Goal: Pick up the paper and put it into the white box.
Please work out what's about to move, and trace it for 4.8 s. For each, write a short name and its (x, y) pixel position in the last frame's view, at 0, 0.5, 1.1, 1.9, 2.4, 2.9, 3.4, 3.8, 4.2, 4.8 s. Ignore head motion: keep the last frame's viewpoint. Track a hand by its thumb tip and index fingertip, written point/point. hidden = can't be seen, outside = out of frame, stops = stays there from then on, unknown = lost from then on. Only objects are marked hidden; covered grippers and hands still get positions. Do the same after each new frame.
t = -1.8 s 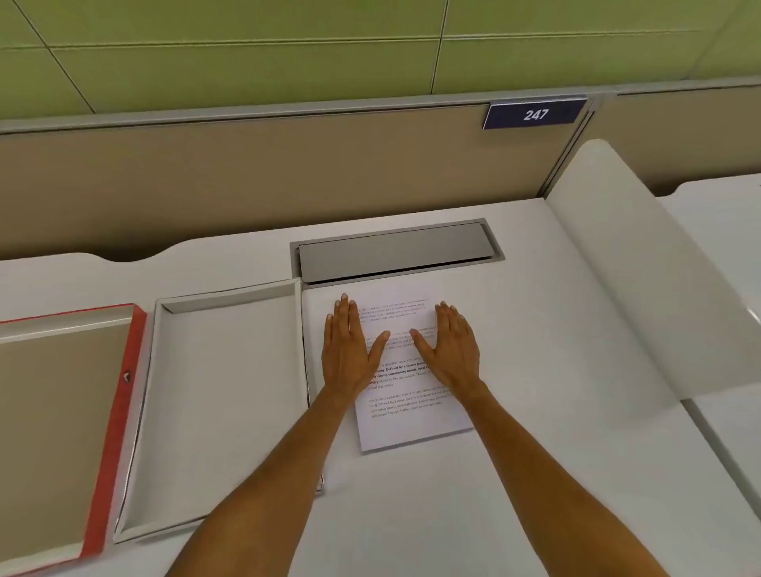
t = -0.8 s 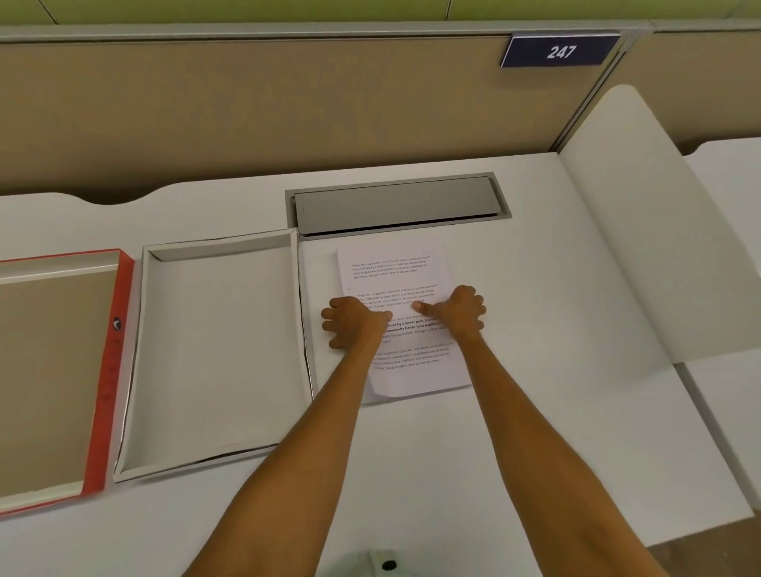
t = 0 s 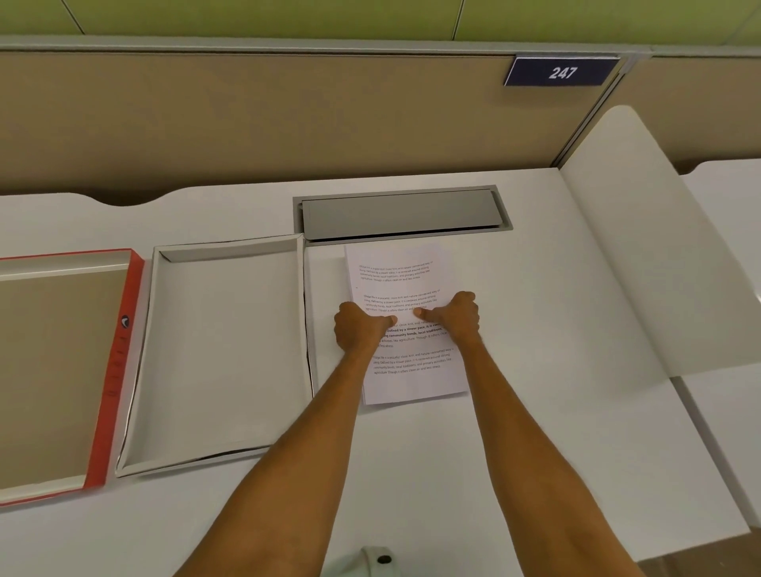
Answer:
stack of printed white paper: (405, 318) (413, 297) (430, 284) (423, 277) (380, 296) (291, 317) (224, 337) (220, 340) (225, 340) (228, 342)
left hand: (396, 317)/(369, 315) (401, 298)/(379, 293) (404, 297)/(375, 280) (397, 294)/(368, 276) (361, 286)/(341, 277) (269, 308)/(250, 303) (207, 328)/(193, 325) (203, 333)/(186, 328) (208, 336)/(191, 331) (210, 339)/(191, 336)
right hand: (416, 309)/(451, 302) (430, 288)/(466, 283) (438, 292)/(476, 266) (432, 291)/(472, 271) (396, 283)/(435, 276) (304, 304)/(349, 294) (240, 325)/(287, 311) (235, 326)/(275, 315) (245, 328)/(276, 319) (249, 333)/(281, 322)

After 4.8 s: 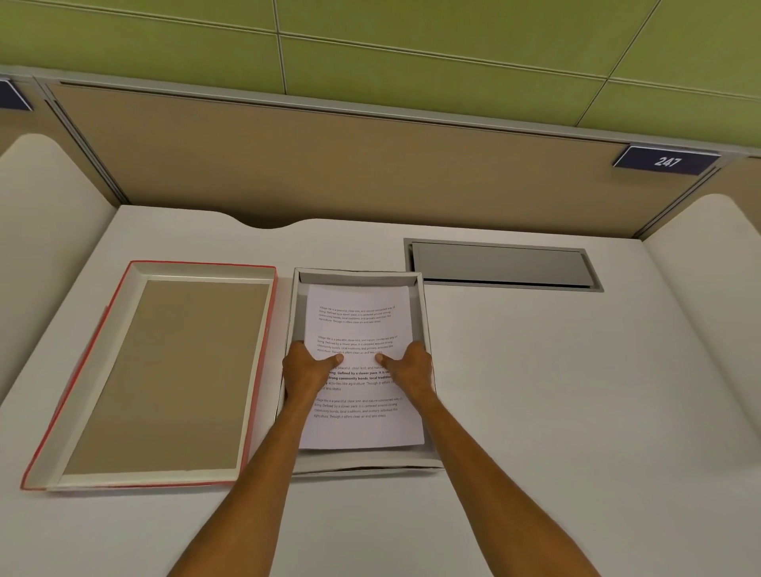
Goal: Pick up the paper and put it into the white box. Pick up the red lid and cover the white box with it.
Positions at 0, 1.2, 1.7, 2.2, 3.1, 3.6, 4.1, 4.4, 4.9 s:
red box lid: (170, 366) (170, 366) (170, 366) (170, 366) (170, 366) (170, 366) (178, 369) (166, 357) (182, 345)
left hand: (343, 358)/(321, 352) (347, 362)/(314, 351) (348, 401)/(346, 404) (361, 410)/(358, 408) (340, 393)/(354, 410) (109, 358)/(78, 356) (80, 406)/(62, 402) (53, 371)/(34, 372) (129, 345)/(83, 310)
right hand: (378, 357)/(402, 351) (376, 352)/(412, 341) (369, 320)/(386, 299) (360, 297)/(367, 284) (350, 307)/(357, 287) (257, 337)/(276, 323) (259, 385)/(258, 381) (208, 349)/(226, 340) (106, 317)/(117, 318)

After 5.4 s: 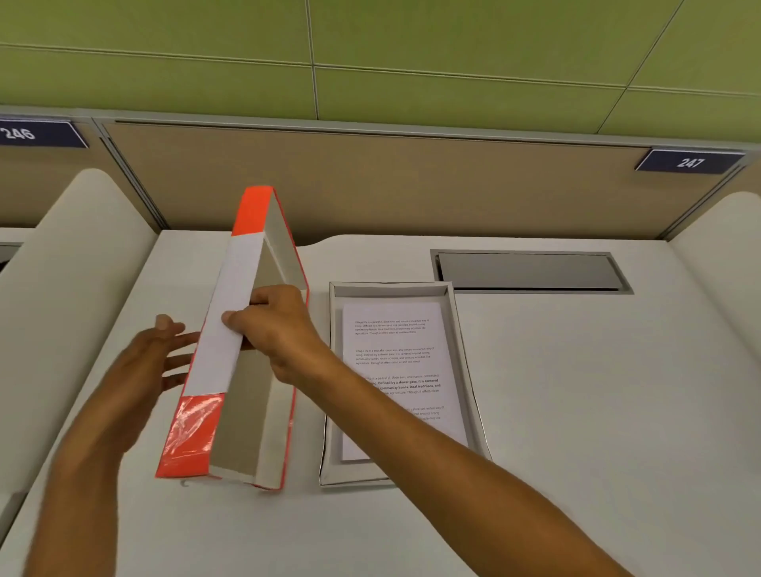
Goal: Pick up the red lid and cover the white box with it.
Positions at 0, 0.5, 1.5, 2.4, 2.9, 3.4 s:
red box lid: (244, 345) (306, 341) (403, 373) (401, 375) stops
left hand: (169, 311)/(194, 321) (236, 347)/(268, 356) (331, 358)/(318, 341) (374, 354)/(348, 325) (374, 359)/(349, 333) (374, 359)/(349, 335)
right hand: (226, 317)/(231, 309) (385, 305)/(373, 296) (478, 359)/(468, 378) (430, 358)/(450, 325) stops

